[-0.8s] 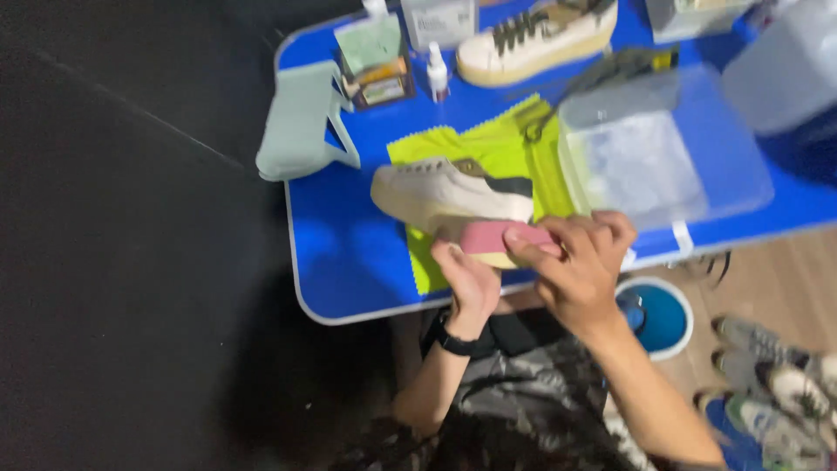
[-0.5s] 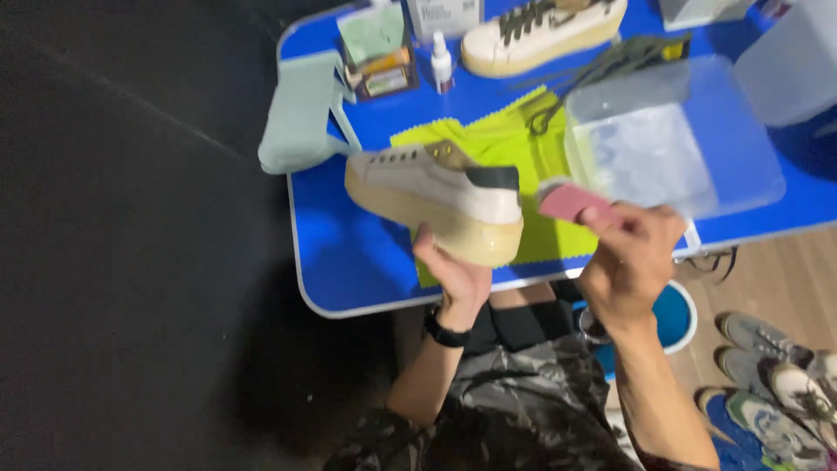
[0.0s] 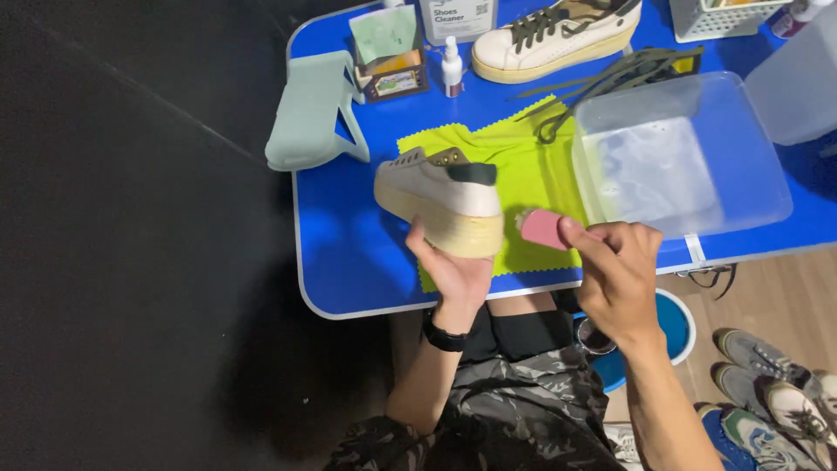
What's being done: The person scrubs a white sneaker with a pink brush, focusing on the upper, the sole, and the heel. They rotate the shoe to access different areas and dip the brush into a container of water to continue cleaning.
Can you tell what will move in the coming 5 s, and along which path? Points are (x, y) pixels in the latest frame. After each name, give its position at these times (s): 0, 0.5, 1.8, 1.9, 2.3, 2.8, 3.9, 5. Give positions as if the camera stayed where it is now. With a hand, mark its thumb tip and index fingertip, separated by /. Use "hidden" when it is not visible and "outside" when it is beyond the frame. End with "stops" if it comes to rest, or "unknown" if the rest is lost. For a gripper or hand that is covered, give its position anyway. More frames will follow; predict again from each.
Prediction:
white sneaker without laces: (441, 199) (453, 196) (430, 177) (435, 175) (432, 178) (451, 176) (463, 196) (450, 200)
pink scrubbing brush: (555, 232) (535, 256) (547, 225) (563, 219) (553, 216) (529, 230) (487, 278) (529, 235)
left hand: (406, 210)/(437, 184) (417, 211)/(449, 188) (419, 190)/(431, 162) (413, 192)/(430, 166) (404, 202)/(437, 175) (413, 192)/(457, 163) (431, 211)/(500, 209) (430, 220)/(492, 201)
right hand: (600, 243)/(561, 229) (582, 267)/(540, 265) (594, 245)/(565, 241) (613, 238)/(578, 238) (602, 233)/(567, 231) (581, 237)/(539, 243) (540, 271)/(501, 288) (578, 244)/(566, 261)

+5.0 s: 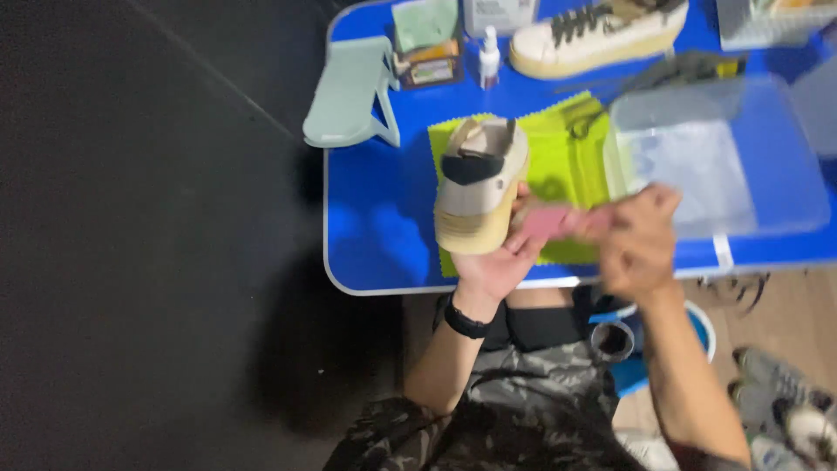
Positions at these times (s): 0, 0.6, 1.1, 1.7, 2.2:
white sneaker without laces: (480, 183) (498, 191) (514, 194) (507, 198) (509, 190)
pink scrubbing brush: (556, 221) (553, 232) (527, 265) (532, 259) (510, 261)
left hand: (458, 202)/(521, 187) (480, 205)/(528, 210) (481, 210)/(546, 206) (493, 219)/(543, 214) (490, 227)/(542, 217)
right hand: (605, 231)/(591, 250) (594, 243)/(558, 246) (564, 272)/(554, 284) (556, 278)/(558, 289) (516, 288)/(516, 296)

